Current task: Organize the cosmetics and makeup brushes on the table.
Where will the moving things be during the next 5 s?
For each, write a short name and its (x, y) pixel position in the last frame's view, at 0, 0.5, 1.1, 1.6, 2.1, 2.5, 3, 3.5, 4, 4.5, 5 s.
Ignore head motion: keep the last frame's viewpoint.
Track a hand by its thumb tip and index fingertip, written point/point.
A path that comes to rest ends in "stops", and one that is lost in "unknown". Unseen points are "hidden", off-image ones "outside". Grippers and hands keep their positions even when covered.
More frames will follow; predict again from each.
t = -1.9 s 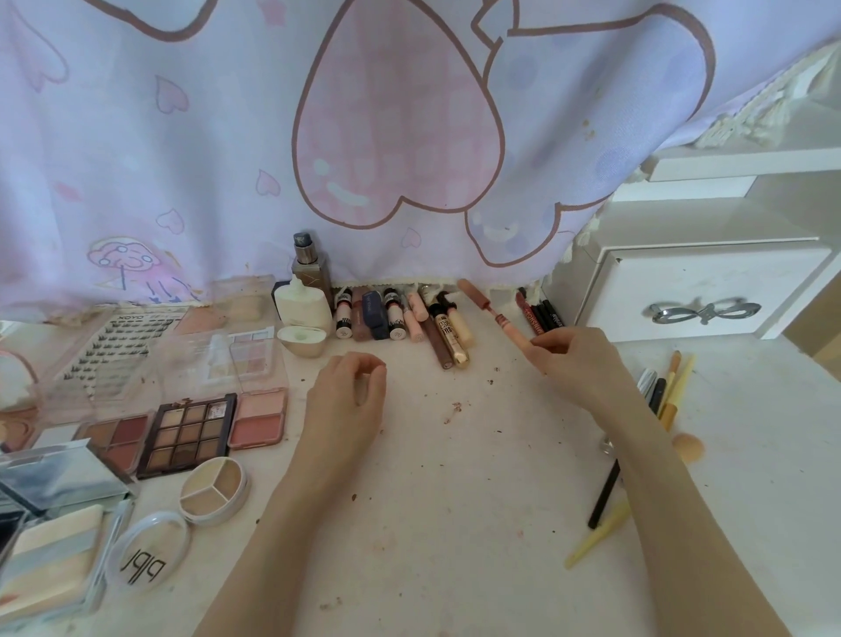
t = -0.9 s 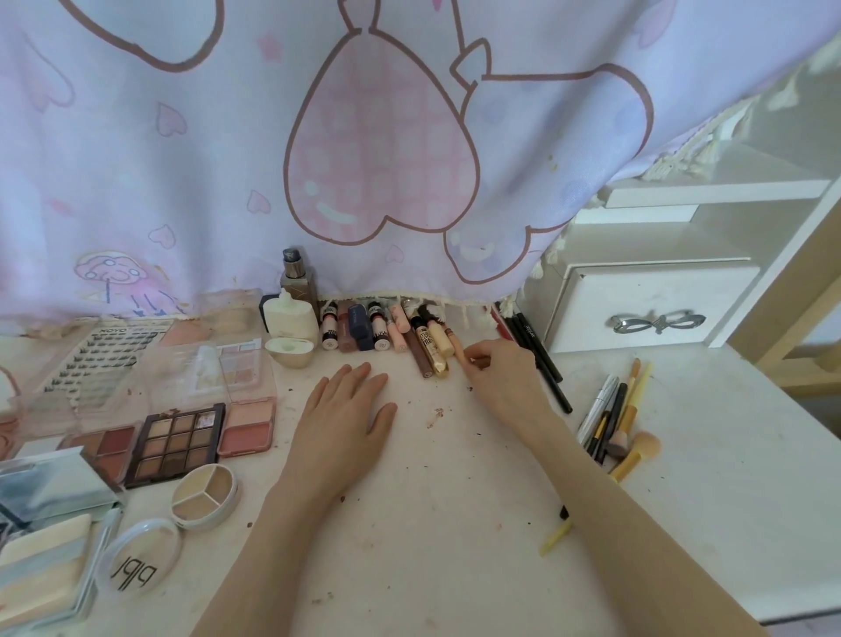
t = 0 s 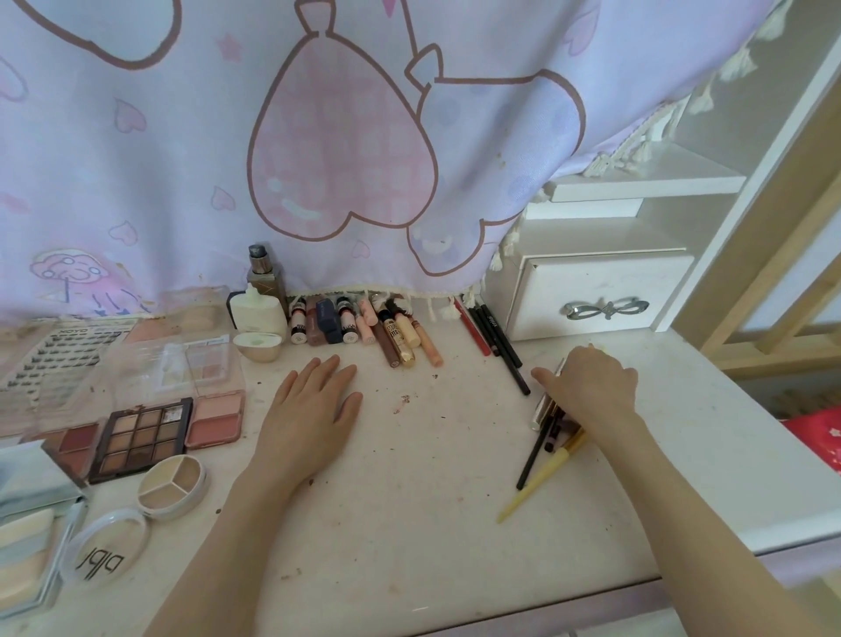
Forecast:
white and silver cosmetic tube: (545, 401) (546, 359) (382, 380) (364, 389) (381, 375) (389, 381) (387, 383) (379, 397) (390, 358) (453, 337) (423, 328)
left hand: (354, 385)/(353, 352) (353, 385)/(353, 354) (371, 361)/(379, 372) (336, 355)/(332, 386) (369, 364)/(368, 385) (365, 380)/(381, 371) (376, 380)/(381, 374) (343, 344)/(343, 401) (315, 335)/(335, 367) (330, 373)/(344, 379) (344, 381)/(354, 349)
right hand: (538, 359)/(568, 376) (552, 325)/(556, 359) (378, 389)/(371, 405) (356, 396)/(370, 415) (386, 386)/(385, 393) (386, 389)/(378, 390) (384, 387)/(385, 399) (371, 411)/(381, 398) (401, 374)/(396, 372) (462, 347)/(461, 330) (435, 322)/(437, 320)

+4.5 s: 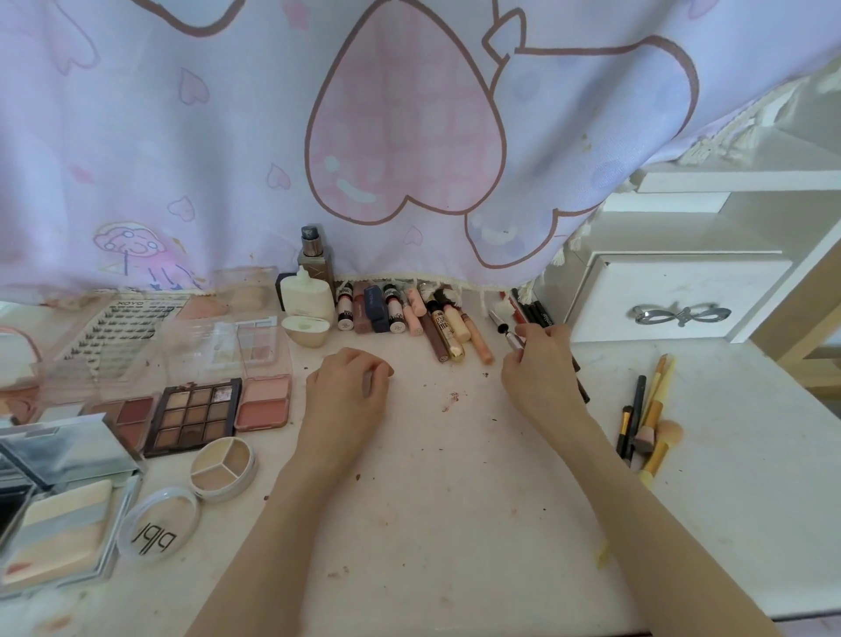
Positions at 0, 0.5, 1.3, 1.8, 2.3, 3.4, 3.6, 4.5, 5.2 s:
white and silver cosmetic tube: (511, 336) (477, 324) (488, 335) stops
red eyeliner pen: (518, 314) (521, 316) (526, 319) (463, 396) (428, 413) (364, 417) (360, 414) (342, 401) (336, 398)
red pen cap: hidden hidden hidden hidden hidden hidden (324, 407) (331, 399) (327, 387)
left hand: (377, 364)/(391, 371) (392, 373)/(402, 340) (396, 376)/(402, 343) (447, 352)/(466, 378) (418, 409)/(401, 420) (310, 406)/(318, 406) (317, 402)/(319, 385) (319, 385)/(328, 378) (313, 380)/(328, 371)
right hand: (517, 347)/(516, 328) (488, 317)/(489, 315) (540, 331)/(547, 351) (460, 417)/(453, 441) (464, 344)/(453, 370) (366, 383)/(384, 391) (352, 381)/(377, 391) (367, 381)/(366, 377) (371, 365)/(371, 367)

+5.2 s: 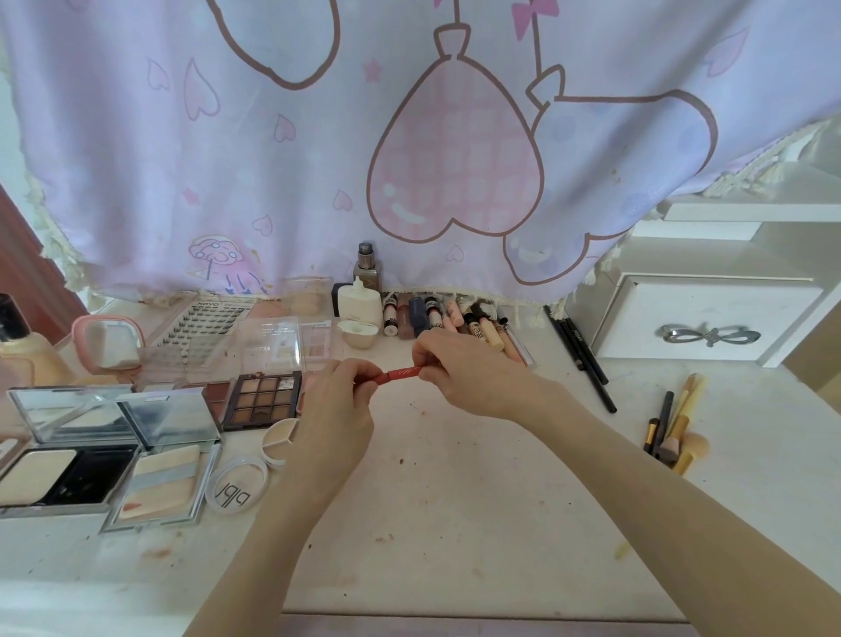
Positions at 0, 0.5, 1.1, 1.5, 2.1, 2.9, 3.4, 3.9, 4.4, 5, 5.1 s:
red eyeliner pen: (403, 373) (400, 381) (422, 393) (381, 390) stops
red pen cap: (380, 378) (380, 385) (376, 398) (365, 394) (350, 388) stops
slim black eyeliner: (566, 340) (566, 340) (566, 340) (566, 340) (568, 338) (556, 348) (528, 379) (531, 374) (455, 404) (411, 393) (402, 391)
slim black cap: hidden hidden hidden hidden hidden hidden hidden hidden (388, 396) (381, 383) (379, 380)
left hand: (366, 373)/(378, 367) (364, 375)/(379, 369) (372, 396)/(377, 386) (355, 370)/(368, 355) (482, 419)/(478, 369) (520, 394)/(504, 348) (496, 387)/(485, 393) (504, 388)/(486, 421) (374, 393)/(376, 392) (423, 385)/(420, 372) (461, 395)/(460, 379)
right hand: (417, 362)/(416, 364) (415, 371)/(415, 373) (401, 376)/(415, 373) (402, 349)/(406, 362) (574, 352)/(584, 357) (605, 349)/(602, 360) (552, 343)/(551, 363) (529, 333)/(522, 363) (445, 362)/(453, 386) (515, 338)/(510, 354) (554, 343)/(550, 348)

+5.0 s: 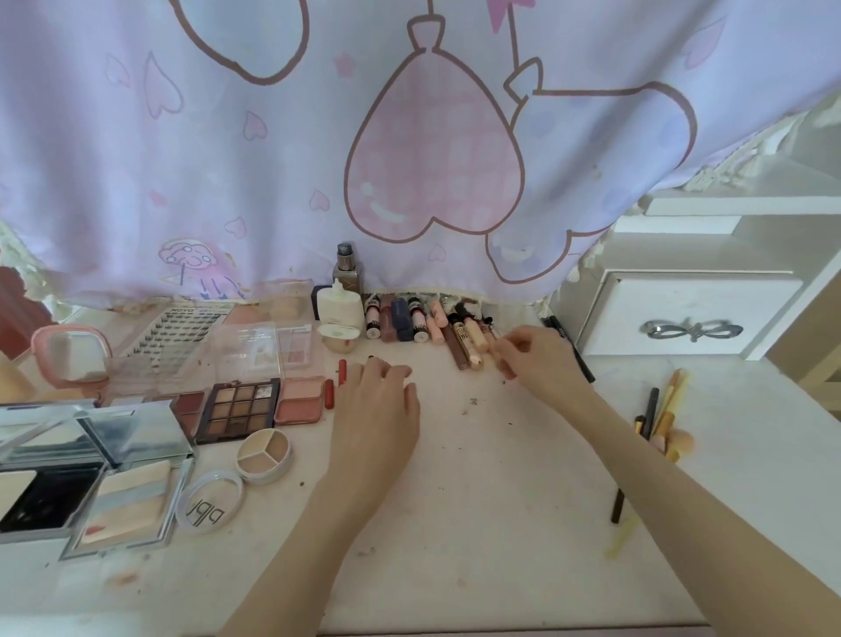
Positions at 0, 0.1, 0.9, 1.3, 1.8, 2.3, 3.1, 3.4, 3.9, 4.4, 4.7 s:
long black eyebrow pencil: (571, 358) (571, 357) (566, 343) (530, 359) (533, 349) (505, 346) (398, 415) (392, 433) stops
black eyebrow pen: (573, 349) (573, 349) (573, 349) (573, 349) (573, 349) (573, 349) (573, 349) (573, 349) (578, 346) (538, 367) (494, 391)
left hand: (405, 390)/(403, 375) (444, 398)/(443, 381) (495, 417)/(479, 374) (457, 380)/(436, 317) (483, 389)/(475, 423) (381, 378)/(399, 423) (364, 355)/(363, 349) (388, 355)/(395, 347) (475, 411)/(442, 369) (468, 389)/(444, 364) (484, 376)/(495, 384)
right hand: (498, 338)/(494, 355) (538, 342)/(534, 347) (591, 363)/(590, 380) (567, 364)/(562, 363) (518, 324)/(503, 362) (494, 316)/(496, 352) (397, 399)/(393, 397) (455, 372)/(437, 376) (585, 364)/(591, 361) (526, 387)/(516, 400) (472, 421)/(470, 437)

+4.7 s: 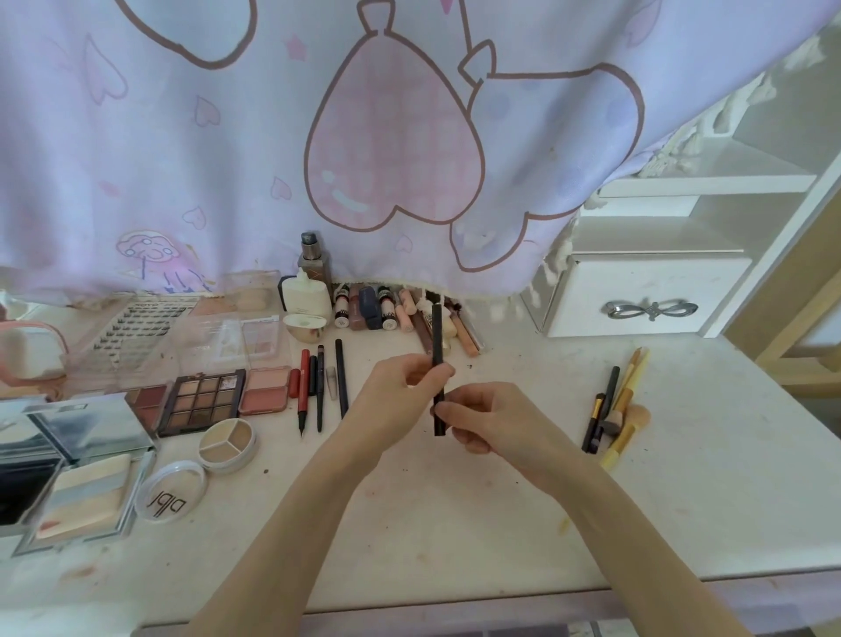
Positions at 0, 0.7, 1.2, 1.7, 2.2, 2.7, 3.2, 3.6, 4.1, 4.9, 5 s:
black eyebrow pen: (438, 368) (445, 362) (412, 383) (396, 380) (366, 377) stops
dark liner with pink band: (607, 402) (607, 402) (607, 402) (607, 402) (607, 402) (607, 402) (621, 416) (615, 379) (556, 407) (469, 353) (468, 346)
left hand: (445, 358)/(457, 366) (452, 382)/(452, 378) (370, 354)/(360, 368) (371, 345)/(358, 352) (360, 332)/(360, 331) (498, 398)/(497, 374) (490, 399)/(497, 368) (489, 399)/(496, 370) (460, 361)/(484, 321) (438, 366)/(429, 407) (438, 358)/(441, 392)
right hand: (435, 403)/(432, 419) (457, 327)/(446, 353) (403, 348)/(419, 369) (387, 354)/(406, 363) (412, 338)/(400, 343) (596, 372)/(610, 388) (614, 379)/(631, 384) (606, 343)/(634, 357) (488, 368)/(494, 388) (472, 320)/(463, 345) (472, 313)/(464, 339)

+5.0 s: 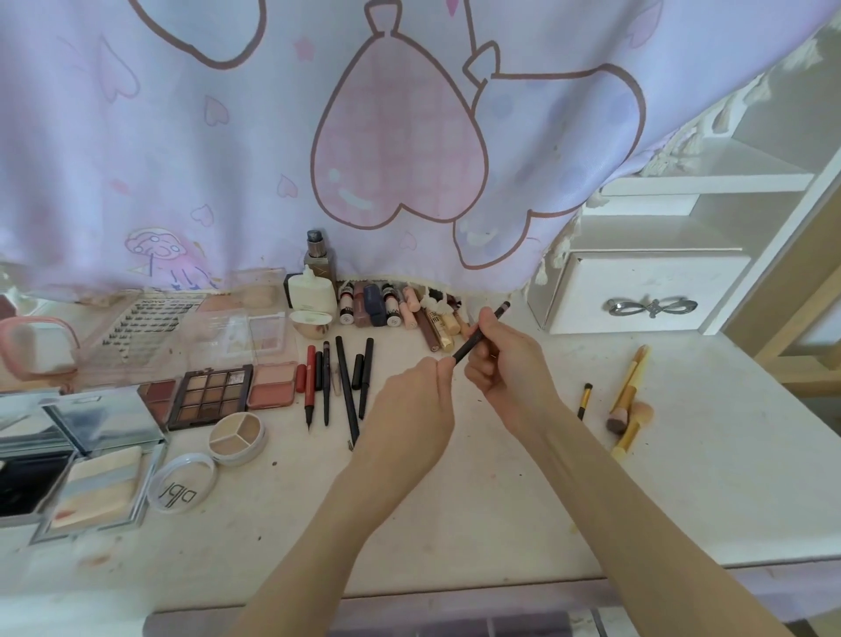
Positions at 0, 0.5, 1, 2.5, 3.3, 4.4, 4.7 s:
dark liner with pink band: (476, 339) (425, 378) (404, 383) stops
dark liner cap: hidden (385, 351) (391, 367) (384, 389) stops
small black brush with gold ferrule: (582, 407) (582, 407) (582, 407) (542, 356) (446, 312) (530, 401) (540, 401)
thin yellow brush: (637, 372) (637, 372) (637, 372) hidden (494, 307) (496, 366) (503, 361)
yellow angled brush with dark bristles: (628, 390) (628, 390) (628, 390) (603, 362) (621, 296) (623, 406) (619, 343)
large yellow powder brush: (619, 452) (619, 452) (619, 452) (619, 452) (619, 452) (607, 456) (557, 386)
left hand: (443, 353)/(447, 386) (371, 348)/(366, 385) (382, 346)/(375, 350) (490, 384)/(494, 381) (447, 316)/(445, 319) (491, 390)/(520, 392) (509, 384)/(530, 388)
right hand: (476, 309)/(469, 335) (415, 345)/(418, 368) (408, 353)/(411, 366) (609, 358)/(586, 354) (558, 323)/(550, 314) (585, 409)/(610, 426) (554, 349)/(537, 354)

